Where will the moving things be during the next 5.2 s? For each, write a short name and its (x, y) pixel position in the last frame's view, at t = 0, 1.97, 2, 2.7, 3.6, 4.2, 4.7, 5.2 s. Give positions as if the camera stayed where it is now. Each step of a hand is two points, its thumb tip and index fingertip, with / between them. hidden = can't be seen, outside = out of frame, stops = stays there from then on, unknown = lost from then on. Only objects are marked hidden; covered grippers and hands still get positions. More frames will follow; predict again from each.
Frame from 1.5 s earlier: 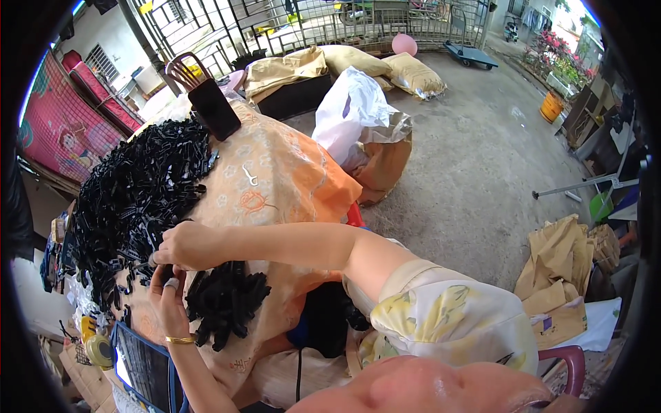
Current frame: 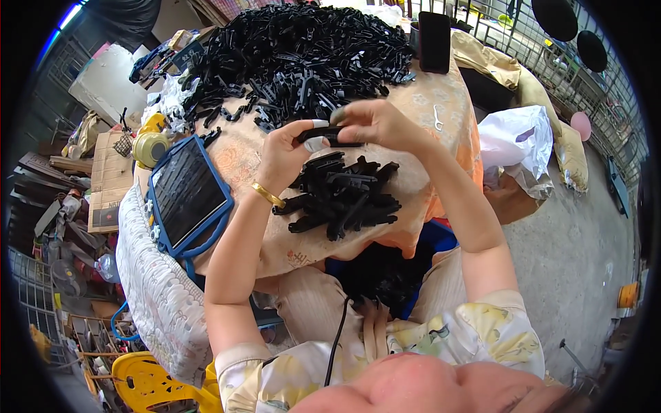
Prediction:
black plastic clip: hidden (323, 135) (323, 136) (332, 133) (330, 135) (344, 157) (346, 163) (346, 163)
left hand: (327, 142)/(325, 128) (309, 126)/(324, 130) (311, 128)/(325, 130) (324, 143)/(321, 128) (328, 150)/(326, 129) (342, 158)/(344, 146) (311, 120)/(299, 102) (281, 120)/(286, 109)
right hand: (342, 135)/(340, 124) (342, 139)/(340, 129) (342, 140)/(340, 130) (340, 150)/(341, 129) (340, 147)/(337, 135) (355, 102)/(357, 91) (337, 94)/(336, 92) (339, 100)/(342, 97)

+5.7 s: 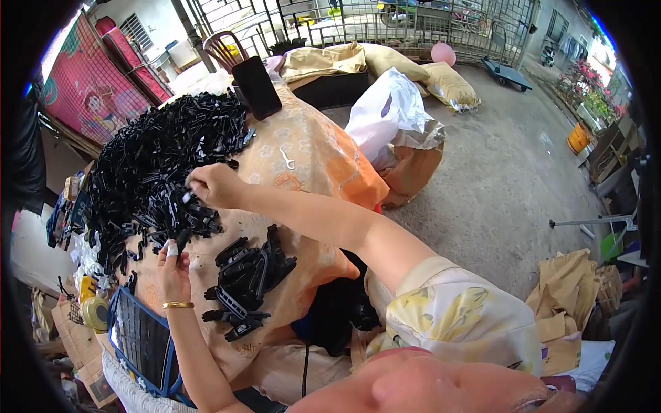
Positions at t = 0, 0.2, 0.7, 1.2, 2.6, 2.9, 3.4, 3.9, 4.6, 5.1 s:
black plastic clip: (182, 241) (179, 242) (184, 233) (188, 237) (233, 249) (233, 249) (233, 249) (233, 249) (233, 249) hidden
black plastic clip: hidden hidden hidden hidden (177, 234) (176, 249) (192, 238) (189, 243) (182, 244) (226, 255)
left hand: (170, 246)/(171, 240) (171, 246)/(176, 236) (178, 246)/(174, 233) (192, 243)/(185, 236) (181, 234)/(187, 226) (172, 239)/(180, 236) (185, 234)/(196, 231) (200, 244)/(190, 229) (196, 243)/(189, 231) (200, 243)/(206, 237)
right hand: (192, 192)/(191, 189) (183, 234)/(180, 232) (188, 248)/(181, 230) (202, 242)/(195, 230) (193, 233)/(181, 216) (216, 226)/(216, 209) (204, 236)/(188, 230) (207, 241)/(195, 229) (197, 236)/(192, 232) (207, 234)/(201, 224)

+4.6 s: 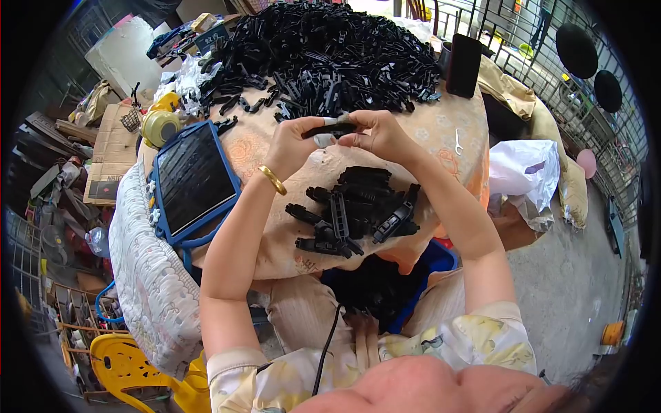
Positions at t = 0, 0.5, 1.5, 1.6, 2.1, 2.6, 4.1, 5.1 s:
black plastic clip: (329, 130) (361, 172) hidden hidden hidden hidden hidden hidden
black plastic clip: hidden hidden (336, 121) (340, 125) (336, 127) (341, 126) (392, 187) (392, 187)
black plastic clip: hidden hidden hidden hidden hidden hidden (317, 116) (334, 120)
left hand: (337, 140)/(337, 124) (350, 144)/(354, 143) (318, 117)/(318, 117) (316, 116)/(323, 119) (332, 131)/(333, 115) (335, 135)/(335, 116) (312, 127)/(310, 109) (337, 128)/(329, 110)
right hand: (344, 135)/(340, 128) (346, 140)/(345, 127) (339, 126)/(340, 115) (340, 131)/(333, 118) (340, 141)/(341, 118) (348, 137)/(344, 121) (351, 130)/(351, 113) (344, 123)/(344, 119)

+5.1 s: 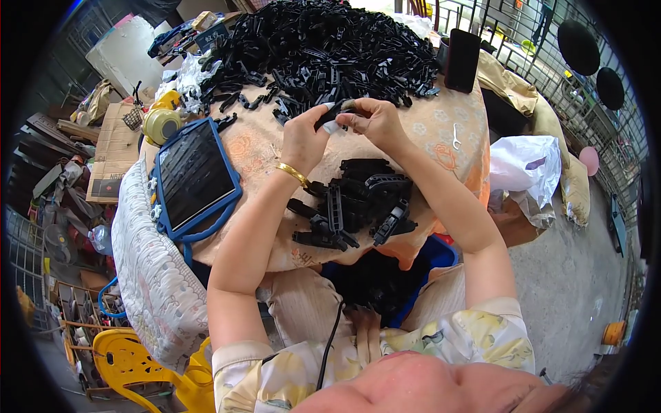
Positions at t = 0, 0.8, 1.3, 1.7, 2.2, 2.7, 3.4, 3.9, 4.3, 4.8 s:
black plastic clip: (329, 116) (342, 122) (340, 120) (340, 137) (344, 151) stops
black plastic clip: hidden hidden hidden hidden hidden (321, 112) (328, 121) (328, 118) (337, 122) (336, 124)
left hand: (334, 123)/(326, 106) (334, 129)/(331, 111) (331, 127)/(331, 107) (338, 148)/(332, 135) (333, 99)/(323, 96) (323, 104)/(311, 92) (323, 111)/(330, 120) (332, 127)/(331, 113) (328, 130)/(325, 114) (331, 135)/(328, 119)
right hand: (340, 118)/(341, 114) (343, 139)/(342, 110) (345, 129)/(348, 116) (352, 140)/(349, 101) (351, 127)/(350, 113) (351, 107)/(345, 105) (341, 126)/(341, 119) (341, 124)/(343, 108) (341, 138)/(337, 117) (343, 132)/(339, 121)

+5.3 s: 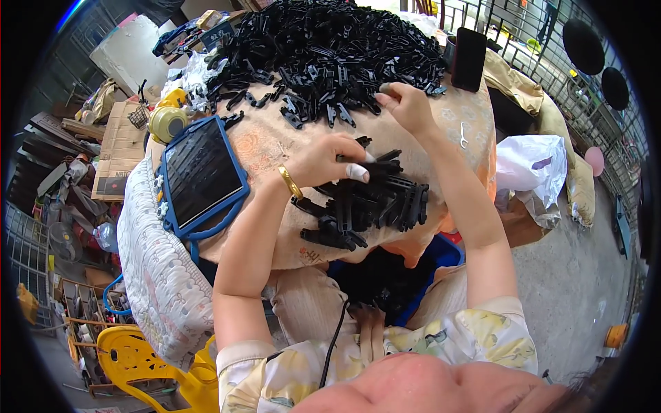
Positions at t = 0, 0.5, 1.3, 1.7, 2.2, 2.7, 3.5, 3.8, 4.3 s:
black plastic clip: hidden (349, 122) (347, 118) (342, 121) (348, 122) (378, 138) (364, 128) hidden hidden
bunch of assembled black clips: (362, 199) (362, 199) (362, 199) (362, 199) (362, 199) (362, 199) (362, 199) (373, 208) (404, 280)
left hand: (363, 173)/(364, 157) (339, 114)/(350, 109) (341, 121)/(342, 123) (339, 129)/(337, 114) (340, 130)/(340, 116) (354, 145)/(368, 126) (359, 139)/(358, 128) (362, 164)/(355, 154) (424, 253)/(421, 229)
right hand: (374, 97)/(380, 94) (369, 119)/(374, 112) (351, 131)/(349, 118) (351, 139)/(345, 118) (353, 136)/(352, 123) (384, 147)/(390, 131) (389, 166)/(376, 132) (375, 184)/(366, 158) (430, 270)/(430, 226)

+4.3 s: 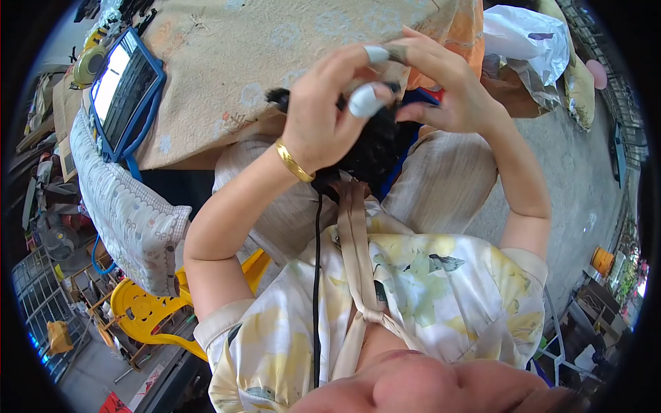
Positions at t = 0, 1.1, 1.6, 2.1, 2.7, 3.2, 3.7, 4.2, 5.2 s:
black plastic clip: hidden hidden hidden hidden hidden (305, 0) (321, 5) (320, 4) (339, 14)
left hand: (382, 90)/(375, 58) outside unknown

